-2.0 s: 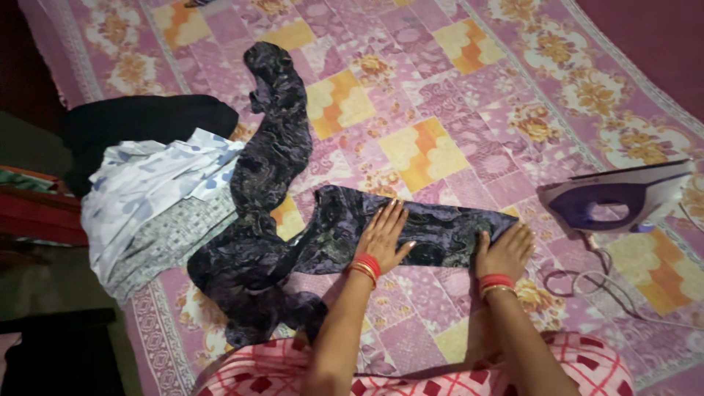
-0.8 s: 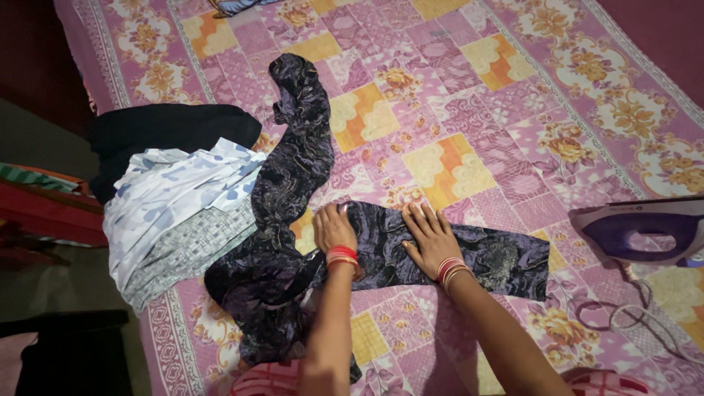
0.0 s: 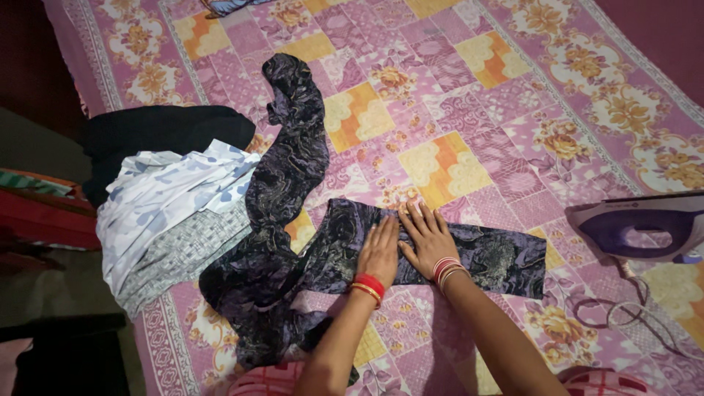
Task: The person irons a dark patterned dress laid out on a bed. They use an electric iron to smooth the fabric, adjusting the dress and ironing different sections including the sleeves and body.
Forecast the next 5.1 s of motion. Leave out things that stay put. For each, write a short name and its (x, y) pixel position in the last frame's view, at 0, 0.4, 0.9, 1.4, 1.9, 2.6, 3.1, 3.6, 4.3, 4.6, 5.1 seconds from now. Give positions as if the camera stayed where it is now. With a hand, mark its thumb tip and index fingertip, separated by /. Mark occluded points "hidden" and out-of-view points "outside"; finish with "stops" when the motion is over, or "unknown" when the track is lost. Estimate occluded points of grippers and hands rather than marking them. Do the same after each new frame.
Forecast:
purple and white electric iron: (640, 228) (640, 228) (640, 228) (640, 228) (667, 214) (424, 257) (396, 255) (389, 269) (421, 294) (403, 249) (463, 305)
left hand: (396, 243)/(396, 219) (367, 234)/(350, 207) (370, 231)/(363, 206) (376, 227)/(368, 201) (372, 228)/(363, 202) (367, 235)/(358, 208) (366, 237)/(358, 210) (366, 234)/(357, 209) stops
right hand: (401, 244)/(403, 210) (399, 244)/(403, 209) (387, 246)/(404, 216) (540, 259)/(568, 233) (653, 226)/(675, 220) (424, 248)/(447, 236) (398, 238)/(422, 230) (399, 252)/(423, 245) (428, 276)/(451, 264) (405, 229)/(428, 222) (455, 280)/(475, 271)

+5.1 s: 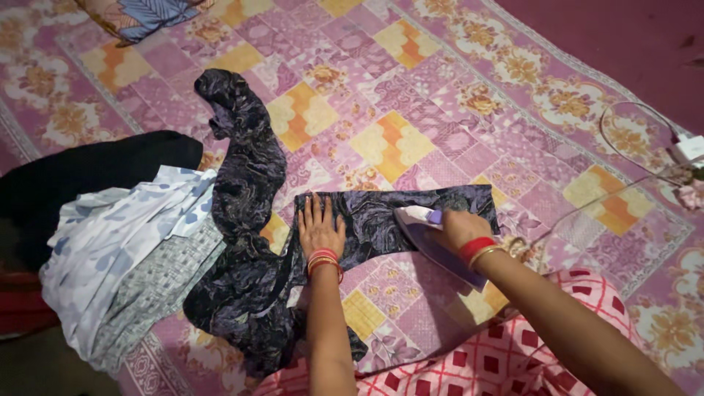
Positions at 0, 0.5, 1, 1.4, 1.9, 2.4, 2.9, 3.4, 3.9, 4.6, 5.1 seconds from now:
dark patterned dress: (264, 264) (264, 258) (265, 262) (268, 258) (285, 256) (269, 272) (268, 272) (255, 275) (255, 278) (250, 275) (253, 269)
purple and white electric iron: (440, 242) (425, 214) (451, 214) (485, 224) (490, 208) (509, 220) (493, 230) (365, 243) (342, 231) (323, 228) (348, 229)
left hand: (340, 217)/(326, 197) (339, 217)/(326, 195) (340, 219)/(327, 198) (340, 219)/(327, 197) (373, 289)/(345, 252) (355, 273)/(345, 254) (343, 275)/(340, 275) (347, 287)/(339, 268) (337, 279)/(330, 263) (327, 275)/(313, 259) (328, 273)/(312, 253)
right hand: (426, 236)/(440, 225) (412, 209)/(430, 201) (438, 210)/(456, 205) (466, 220)/(485, 216) (478, 197)/(495, 192) (496, 206)/(520, 202) (482, 226)/(503, 209) (352, 239)/(367, 222) (331, 227)/(341, 211) (313, 228)/(326, 207) (335, 226)/(351, 207)

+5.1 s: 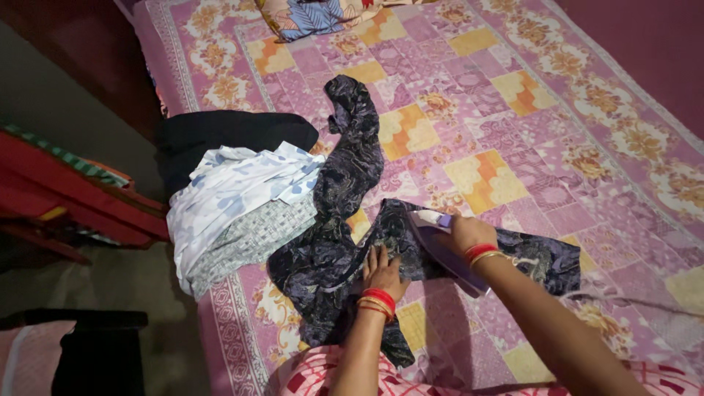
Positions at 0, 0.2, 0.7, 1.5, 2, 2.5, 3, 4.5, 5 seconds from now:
purple and white electric iron: (449, 245) (446, 240) (435, 236) (417, 213) (445, 237) (434, 225) (431, 213) (492, 274) (488, 245)
left hand: (408, 280)/(398, 257) (416, 280)/(401, 262) (415, 284)/(404, 263) (409, 280)/(403, 262) (418, 282)/(405, 261) (417, 284)/(405, 262) (410, 284)/(404, 263) (432, 303)/(429, 284) (435, 305)/(431, 284)
right hand: (434, 239)/(453, 227) (432, 233)/(450, 223) (423, 226)/(441, 218) (403, 203)/(423, 195) (430, 229)/(448, 222) (423, 213)/(438, 204) (420, 203)/(436, 196) (482, 269)/(501, 260) (480, 236)/(501, 227)

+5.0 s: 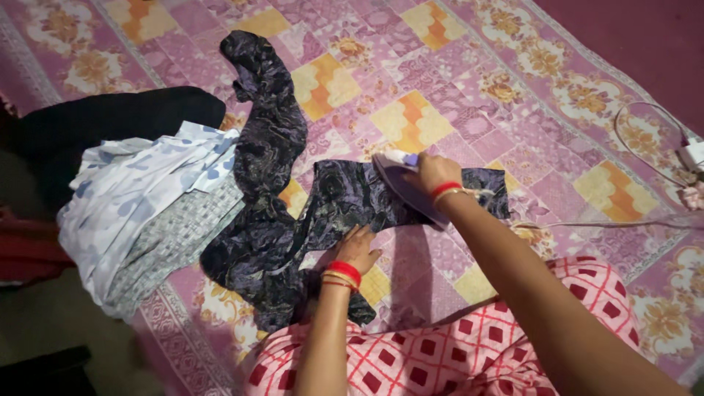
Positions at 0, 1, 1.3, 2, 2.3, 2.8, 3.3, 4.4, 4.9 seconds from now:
dark patterned dress: (284, 227) (287, 223) (289, 223) (289, 223) (289, 219) (294, 219) (294, 220) (322, 227) (322, 227)
purple and white electric iron: (414, 184) (449, 192) (462, 196) (480, 184) (486, 192) (511, 197) (529, 190) (570, 139) (569, 137)
left hand: (379, 253)/(372, 235) (380, 252)/(374, 234) (379, 250)/(373, 233) (381, 251)/(375, 235) (373, 240)/(370, 227) (372, 245)/(370, 232) (365, 244)/(366, 230) (453, 268)/(431, 236) (451, 273)/(428, 241)
right hand: (404, 177)/(421, 164) (441, 181)/(461, 172) (452, 186)/(471, 180) (475, 173)/(498, 170) (482, 182)/(502, 178) (507, 182)/(532, 180) (524, 183)/(546, 178) (572, 157)/(580, 156) (569, 158)/(597, 151)

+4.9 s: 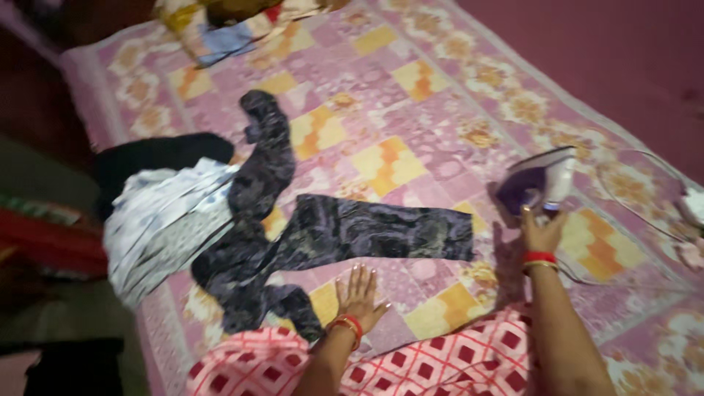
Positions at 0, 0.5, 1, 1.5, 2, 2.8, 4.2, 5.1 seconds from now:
dark patterned dress: (264, 249) (254, 249) (239, 244) (258, 290) (285, 308) (322, 371) outside (343, 309)
left hand: (389, 305)/(373, 270) (344, 255)/(334, 238) (295, 234)/(295, 227) (326, 344)/(330, 341) (292, 335)/(286, 299) outside outside (361, 339)/(387, 318)
right hand: (523, 203)/(558, 199) (459, 241)/(486, 221) (403, 255)/(409, 233) (356, 321)/(337, 305) (417, 382)/(404, 369) (511, 393)/(508, 382) outside outside

